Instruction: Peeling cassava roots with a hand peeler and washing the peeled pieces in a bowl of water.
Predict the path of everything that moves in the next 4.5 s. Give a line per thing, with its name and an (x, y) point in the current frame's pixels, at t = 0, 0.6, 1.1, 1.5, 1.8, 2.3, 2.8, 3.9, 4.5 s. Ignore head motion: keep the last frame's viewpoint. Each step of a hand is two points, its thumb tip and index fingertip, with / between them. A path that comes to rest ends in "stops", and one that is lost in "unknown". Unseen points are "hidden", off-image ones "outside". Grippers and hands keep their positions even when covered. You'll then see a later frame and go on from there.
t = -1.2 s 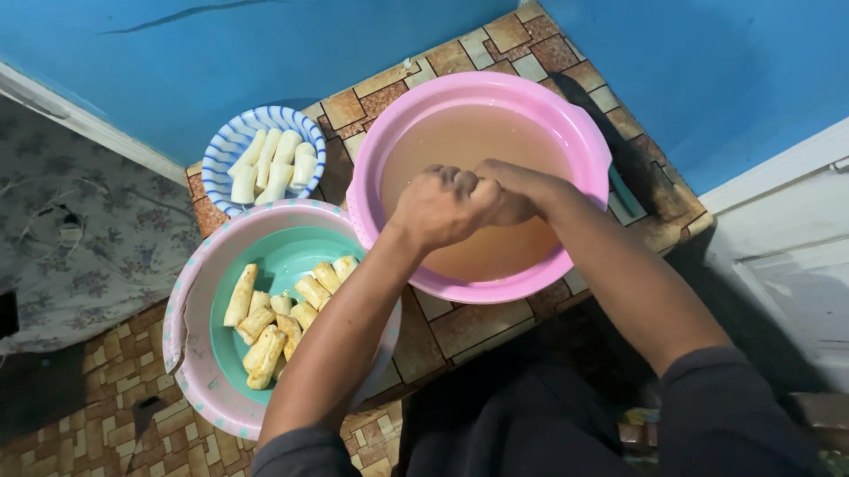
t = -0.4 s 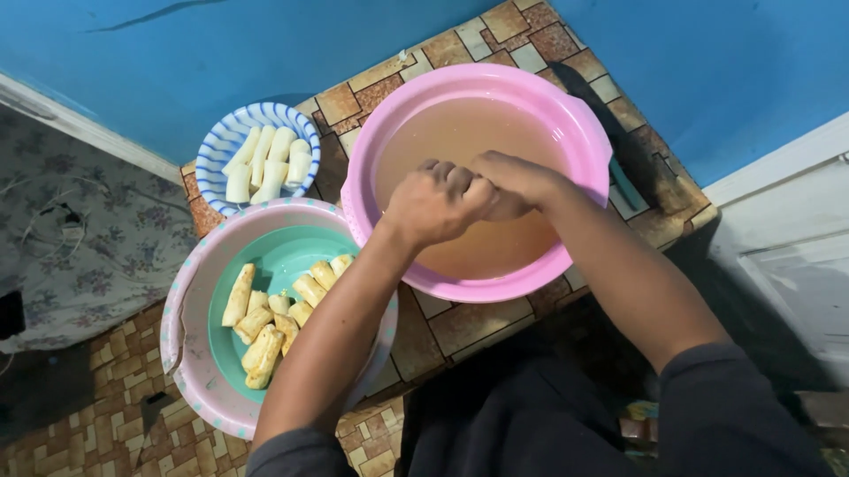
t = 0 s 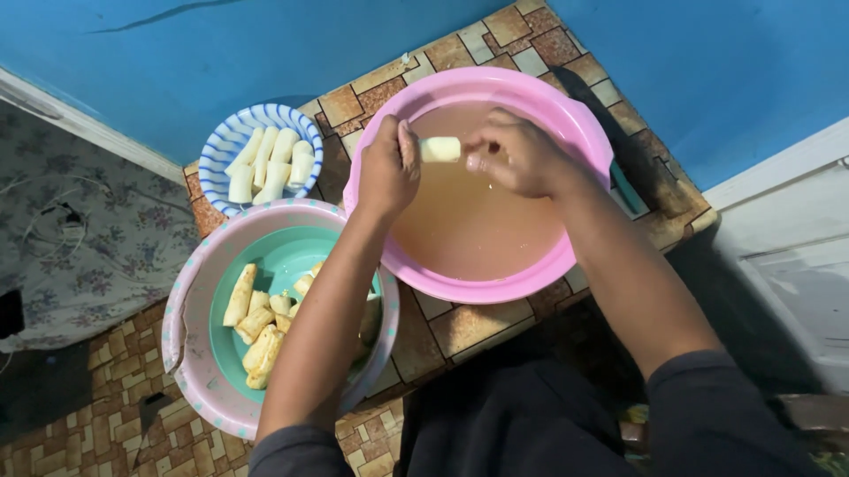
peeled white cassava piece: (435, 150) (461, 187) (463, 174) (450, 200) (456, 167) (443, 158) (447, 177) hidden (452, 146)
left hand: (407, 127)/(409, 140) (446, 214)/(450, 187) (445, 170)/(440, 169) (461, 209)/(458, 204) (449, 175)/(442, 181) (434, 175)/(428, 175) (437, 196)/(436, 167) (456, 195)/(457, 203) (422, 161)/(426, 123)
right hand: (466, 162)/(469, 148) (468, 201)/(461, 169) (469, 137)/(471, 155) (443, 187)/(461, 181) (458, 141)/(470, 149) (465, 141)/(456, 136) (491, 175)/(485, 171) (439, 181)/(462, 178) (472, 120)/(472, 129)

